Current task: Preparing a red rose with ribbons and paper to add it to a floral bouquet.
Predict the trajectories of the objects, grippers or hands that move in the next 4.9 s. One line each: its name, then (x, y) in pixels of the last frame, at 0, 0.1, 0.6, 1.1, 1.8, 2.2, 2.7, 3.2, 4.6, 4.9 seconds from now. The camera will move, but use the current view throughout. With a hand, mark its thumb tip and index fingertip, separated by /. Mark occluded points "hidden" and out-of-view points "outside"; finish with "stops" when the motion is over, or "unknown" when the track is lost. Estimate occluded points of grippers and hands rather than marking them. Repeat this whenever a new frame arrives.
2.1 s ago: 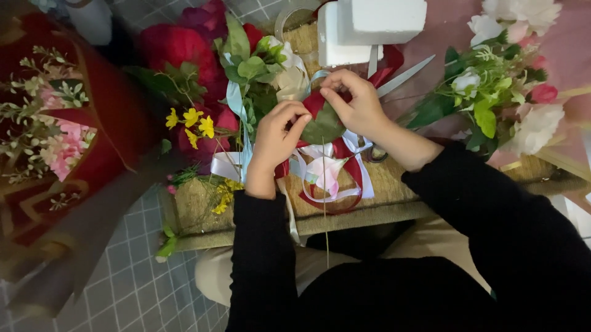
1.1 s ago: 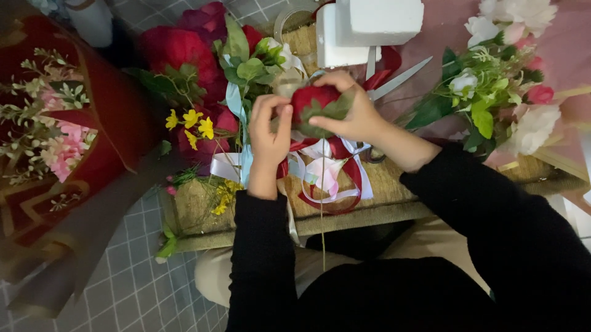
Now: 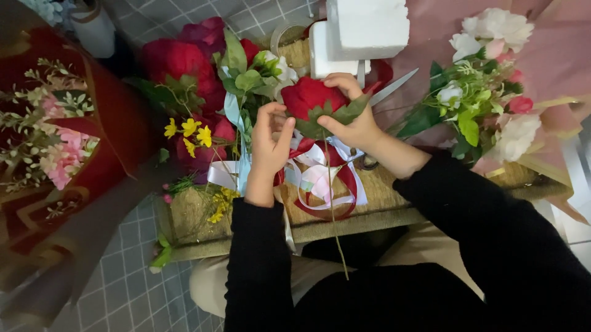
red rose with stem: (313, 103) (312, 103) (308, 102) (310, 100) (304, 116) (305, 118) (305, 122) (307, 126) (309, 126) (290, 112)
left hand: (290, 118)/(284, 108) (291, 117)/(282, 104) (283, 115)/(275, 99) (313, 125)/(281, 95) (322, 133)/(286, 93) (316, 127)/(290, 97) (299, 130)/(290, 107) (304, 139)/(295, 112) (317, 137)/(300, 113) (282, 122)/(272, 104)
right hand: (318, 118)/(327, 84) (316, 120)/(326, 82) (313, 124)/(322, 83) (306, 125)/(317, 85) (306, 135)/(304, 104) (305, 140)/(302, 105) (306, 143)/(303, 99) (313, 141)/(305, 96) (334, 90)/(317, 75) (331, 105)/(316, 74)

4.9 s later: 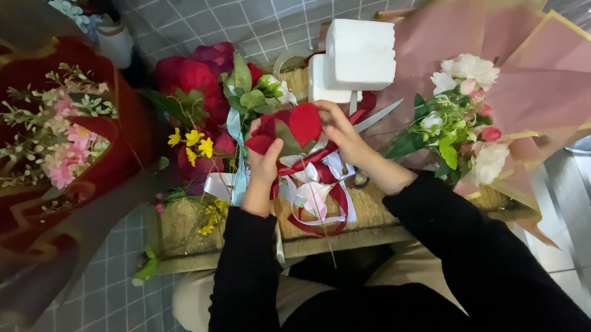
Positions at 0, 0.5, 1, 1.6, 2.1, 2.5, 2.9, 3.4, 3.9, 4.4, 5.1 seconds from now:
red rose with stem: (289, 131) (304, 141) stops
left hand: (281, 139)/(272, 123) (314, 156)/(299, 128) (309, 148)/(293, 125) (304, 141)/(292, 127) (301, 139)/(286, 126) (302, 139)/(285, 124) (302, 140)/(286, 125) (304, 139)/(290, 125) (302, 138)/(289, 125) (303, 140)/(289, 125) (308, 139)/(293, 131)
right hand: (327, 126)/(313, 100) (310, 153)/(302, 113) (308, 148)/(302, 123) (304, 151)/(301, 120) (304, 153)/(303, 119) (304, 152)/(302, 122) (303, 153)/(300, 122) (305, 147)/(302, 122) (306, 145)/(301, 122) (305, 145)/(301, 120) (306, 140)/(307, 124)

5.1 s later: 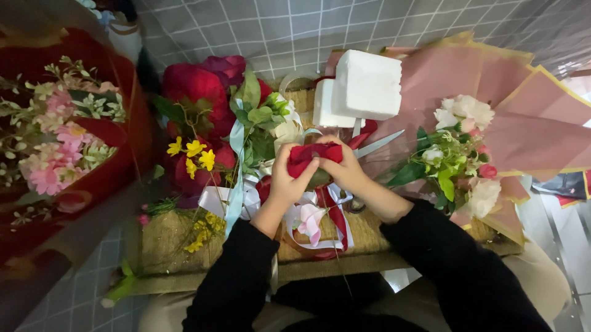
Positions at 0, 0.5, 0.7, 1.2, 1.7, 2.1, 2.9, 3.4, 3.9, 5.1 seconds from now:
red rose with stem: (313, 160) (314, 161) (314, 161) (322, 157) (315, 166) (318, 166) (315, 177) (316, 175) (295, 168) (288, 155)
left hand: (320, 161)/(305, 151) (320, 163)/(306, 152) (317, 163)/(305, 152) (317, 164)/(291, 134) (325, 175)/(310, 148) (329, 185)/(315, 149) (335, 206)/(309, 141) (331, 197)/(319, 159) (319, 183)/(293, 149) (306, 162)/(290, 146)
right hand: (315, 161)/(318, 146) (314, 160)/(314, 144) (323, 159)/(313, 141) (348, 150)/(331, 123) (317, 165)/(319, 146) (342, 155)/(327, 124) (320, 166)/(310, 158) (313, 198)/(304, 148) (309, 203)/(311, 139) (309, 192)/(304, 170)

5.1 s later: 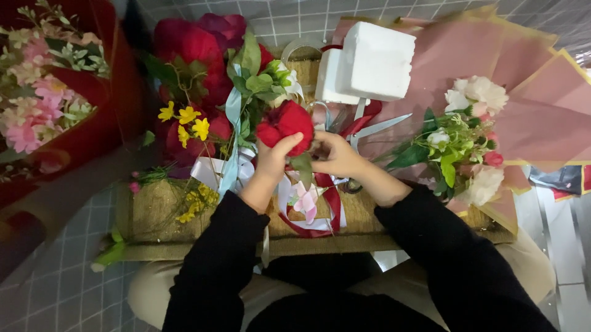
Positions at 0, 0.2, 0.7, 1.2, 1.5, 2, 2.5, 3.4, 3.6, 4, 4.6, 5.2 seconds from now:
red rose with stem: (286, 128) (300, 135) (313, 137) (316, 145) (317, 149) (327, 130) (343, 109) (340, 112) (340, 113) (343, 108) (337, 115) (335, 121)
left hand: (305, 137)/(288, 119) (319, 141)/(297, 115) (324, 152)/(308, 134) (327, 154)/(312, 130) (334, 163)/(303, 123) (294, 127)/(286, 105) (323, 145)/(328, 161) (329, 153)/(322, 171) (330, 155)/(323, 173) (328, 156)/(320, 174) (326, 152)/(324, 170) (327, 152)/(328, 173)
right hand: (306, 168)/(302, 145) (303, 169)/(302, 136) (313, 159)/(313, 140) (315, 177)/(300, 117) (309, 185)/(298, 122) (316, 138)/(319, 119) (346, 113)/(347, 114) (359, 107)/(329, 106) (357, 110)/(330, 107) (362, 100)/(333, 101) (348, 116)/(327, 113) (336, 119)/(331, 111)

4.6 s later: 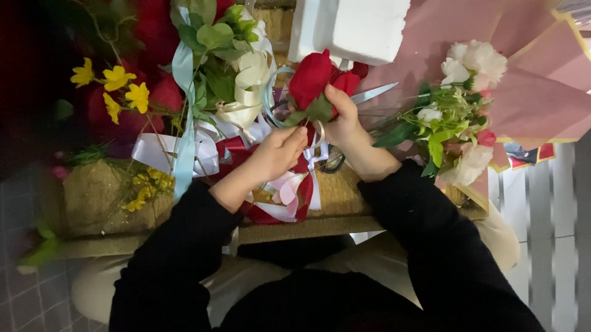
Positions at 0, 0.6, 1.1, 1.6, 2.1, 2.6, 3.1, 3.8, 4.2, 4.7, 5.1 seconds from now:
red rose with stem: (319, 83) (316, 91) (312, 96) (310, 82) (283, 67) (311, 85) (314, 90) (313, 94) (312, 98) (313, 92) (279, 72)
left hand: (304, 127)/(301, 149) (304, 127)/(305, 152) (303, 129)/(304, 149) (292, 122)/(287, 142) (274, 109)/(266, 134) (298, 129)/(275, 141) (291, 135)/(290, 125) (295, 134)/(297, 144) (298, 136)/(299, 147) (286, 127)/(293, 135) (266, 122)/(280, 119)
right hand: (331, 84)/(306, 78) (318, 90)/(312, 80) (312, 109)/(309, 73) (373, 74)/(322, 63) (335, 107)/(285, 80) (337, 91)/(312, 74) (327, 94)/(320, 55) (322, 83)/(328, 89) (319, 93)/(331, 96) (357, 79)/(325, 64) (308, 143)/(299, 73)

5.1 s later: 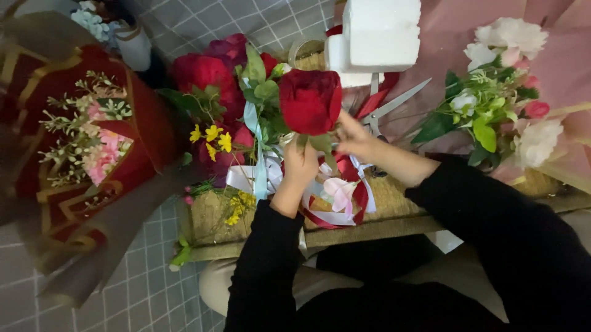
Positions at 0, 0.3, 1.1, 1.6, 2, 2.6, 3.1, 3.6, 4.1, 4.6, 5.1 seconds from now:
red rose with stem: (310, 101) (298, 112) (350, 104) (349, 97) (350, 91) (361, 144) (351, 158) (327, 139) (313, 136) stops
leafy sprig with white flowers: (271, 84) (271, 84) (271, 84) (271, 84) (271, 84) (280, 58) (306, 55) stops
light blue ribbon: (251, 122) (251, 122) (251, 122) (251, 122) (251, 122) (254, 101) (278, 87) stops
left hand: (307, 141)/(319, 136) (308, 144)/(319, 136) (332, 143)/(326, 143) (331, 137)/(334, 136) (351, 145)/(339, 124) (339, 135)/(355, 120) (348, 138)/(343, 102) (342, 159)/(301, 110) (329, 155)/(294, 116) (325, 144)/(293, 125) (314, 140)/(298, 120)
right hand: (338, 150)/(323, 97) (320, 162)/(314, 112) (335, 150)/(344, 112) (340, 128)/(347, 105) (351, 115)/(354, 104) (348, 141)/(365, 108) (345, 181)/(371, 134) (331, 165)/(336, 107) (322, 161)/(321, 104) (320, 163)/(316, 108) (325, 178)/(314, 104)

